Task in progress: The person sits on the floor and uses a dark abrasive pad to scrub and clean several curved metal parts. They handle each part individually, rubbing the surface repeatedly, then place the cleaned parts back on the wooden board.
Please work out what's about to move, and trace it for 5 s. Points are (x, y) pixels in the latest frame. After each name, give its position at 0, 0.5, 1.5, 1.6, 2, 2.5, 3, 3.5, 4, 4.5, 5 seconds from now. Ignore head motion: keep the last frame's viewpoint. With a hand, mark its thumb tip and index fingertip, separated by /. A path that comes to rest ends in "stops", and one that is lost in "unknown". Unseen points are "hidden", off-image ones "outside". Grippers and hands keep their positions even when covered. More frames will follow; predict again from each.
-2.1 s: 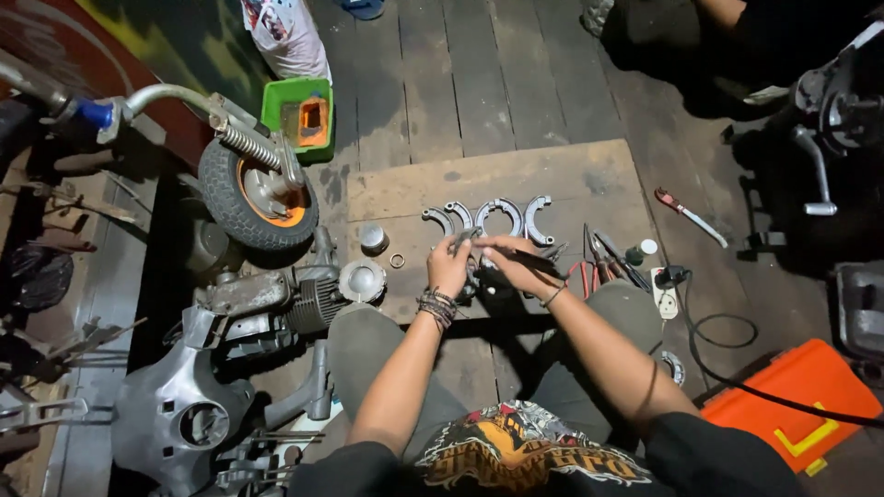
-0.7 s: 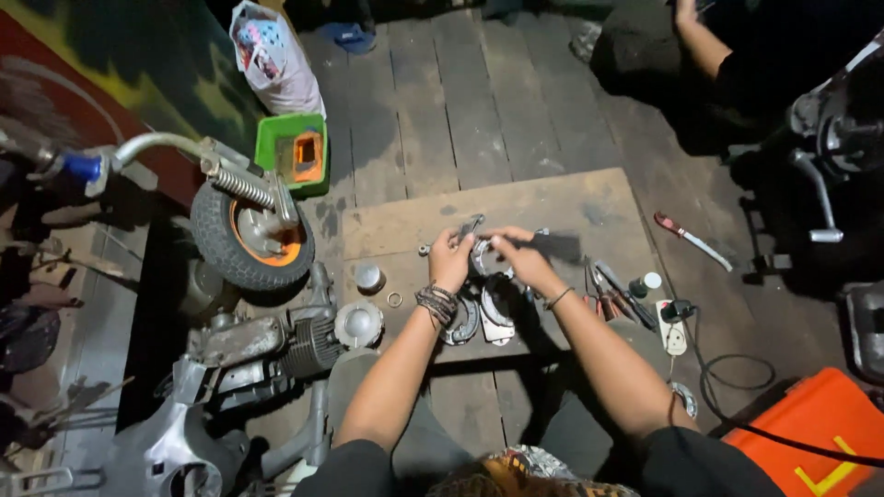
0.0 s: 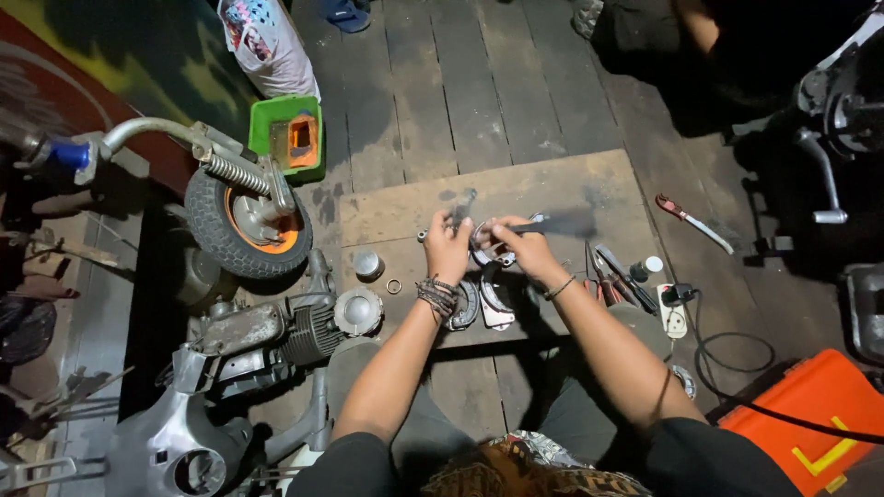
curved metal brake shoe: (461, 210) (477, 219) (495, 254) (493, 253) (471, 231) (506, 212) (495, 222) (494, 214) (495, 218) (502, 213) (498, 208)
dark rolled abrasive pad: (559, 224) (573, 222) (465, 215) (461, 214) (430, 213) (441, 199) (421, 204) (438, 196) (412, 227) (402, 259) (407, 282)
left hand: (471, 218)/(453, 210) (481, 228)/(466, 214) (492, 244)/(491, 235) (488, 240)/(486, 234) (467, 229)/(459, 222) (460, 229)/(469, 219) (453, 224)/(397, 200) (471, 233)/(448, 192) (482, 237)/(471, 232) (470, 229)/(459, 233) (477, 235)/(477, 232)
right hand: (491, 227)/(484, 227) (506, 214)/(497, 213) (491, 258)/(503, 265) (489, 258)/(508, 262) (469, 273)/(477, 246) (510, 217)/(501, 220) (496, 228)/(490, 230) (494, 231)/(498, 221) (499, 228)/(497, 228) (508, 220)/(500, 219) (509, 217)/(497, 216)

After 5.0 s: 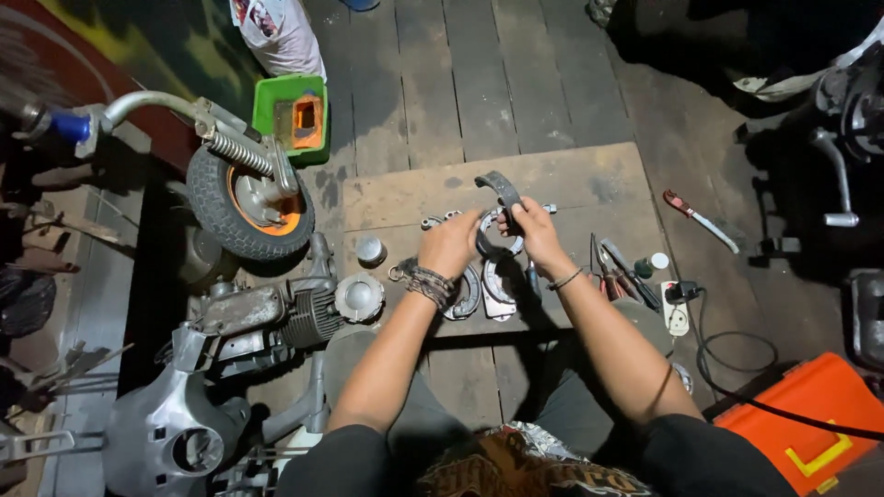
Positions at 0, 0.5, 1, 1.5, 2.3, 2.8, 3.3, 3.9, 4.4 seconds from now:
left hand: (483, 222)/(483, 219) (492, 240)/(496, 235) (495, 238)/(497, 231) (480, 226)/(479, 221) (470, 220)/(469, 213) (477, 221)/(473, 217) (473, 222)/(467, 227) (477, 229)/(477, 224) (476, 226)/(477, 220)
right hand: (516, 204)/(504, 203) (515, 204)/(504, 202) (520, 203)/(507, 200) (505, 209)/(494, 208) (503, 214)/(493, 211) (508, 213)/(499, 208) (501, 218)/(497, 209) (503, 210)/(498, 216) (506, 209)/(502, 217)

